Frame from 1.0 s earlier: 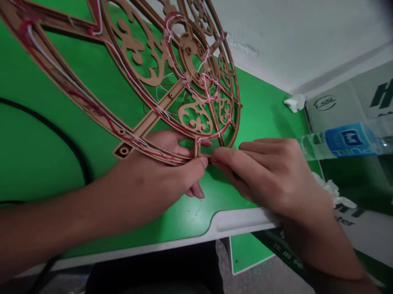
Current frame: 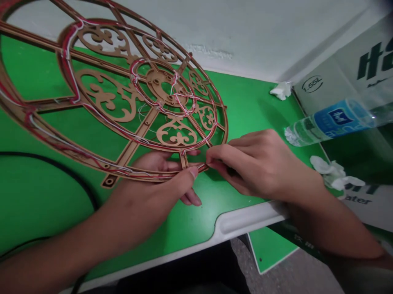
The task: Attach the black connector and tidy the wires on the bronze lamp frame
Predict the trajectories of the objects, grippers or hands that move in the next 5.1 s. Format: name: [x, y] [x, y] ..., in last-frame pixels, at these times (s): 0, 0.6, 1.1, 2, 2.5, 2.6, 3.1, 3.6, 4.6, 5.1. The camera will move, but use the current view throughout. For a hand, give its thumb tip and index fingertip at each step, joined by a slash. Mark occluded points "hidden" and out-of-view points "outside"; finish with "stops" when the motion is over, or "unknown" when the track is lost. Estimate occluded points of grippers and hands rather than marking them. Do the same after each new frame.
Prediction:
bronze circular lamp frame with red and white wires: [166, 87] outside outside outside [157, 19] [156, 22] [162, 35] [164, 41] [144, 31] outside
left hand: [200, 167]/[197, 179] [195, 150]/[196, 174] [188, 154]/[191, 177] [196, 156]/[200, 147] [203, 166]/[185, 208] [202, 167]/[184, 207] [200, 168]/[198, 178] [201, 169]/[190, 185] [203, 161]/[202, 169] [203, 164]/[196, 169]
right hand: [214, 162]/[210, 161] [224, 175]/[211, 178] [202, 179]/[224, 162] [201, 157]/[196, 152] [209, 163]/[206, 161] [209, 164]/[205, 160] [214, 165]/[204, 160] [214, 162]/[203, 158] [213, 159]/[207, 157] [214, 174]/[223, 190]

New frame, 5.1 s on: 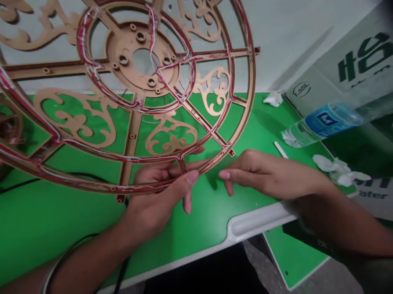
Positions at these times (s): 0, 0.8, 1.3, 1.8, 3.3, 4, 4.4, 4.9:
bronze circular lamp frame with red and white wires: [145, 62] [246, 31] [233, 53] [244, 38] hidden hidden hidden [246, 33]
left hand: [208, 174]/[203, 179] [204, 170]/[197, 169] [190, 177]/[204, 173] [177, 185]/[194, 173] [186, 176]/[191, 172] [174, 183]/[185, 178] [172, 188]/[190, 178] [174, 185]/[190, 176]
right hand: [219, 181]/[229, 195] [234, 141]/[219, 142] [224, 160]/[200, 154] [231, 163]/[210, 149] unknown

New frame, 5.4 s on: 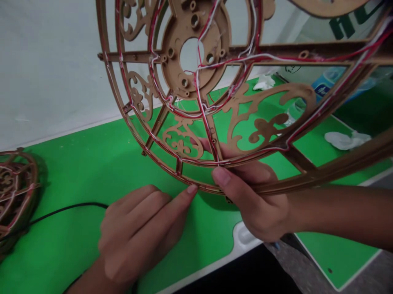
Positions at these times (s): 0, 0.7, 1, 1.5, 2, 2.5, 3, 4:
bronze circular lamp frame with red and white wires: [192, 56] [186, 52] [175, 60] [186, 55] [186, 56] [186, 56] [205, 44] [131, 114]
left hand: [178, 205]/[190, 197] [180, 196]/[185, 195] [190, 195]/[194, 191] [191, 198]/[188, 195] [190, 199]/[190, 193] [195, 196]/[194, 191] unknown
right hand: [214, 178]/[196, 191] [215, 183]/[191, 149] [217, 184]/[198, 186] [218, 174]/[211, 189] unknown

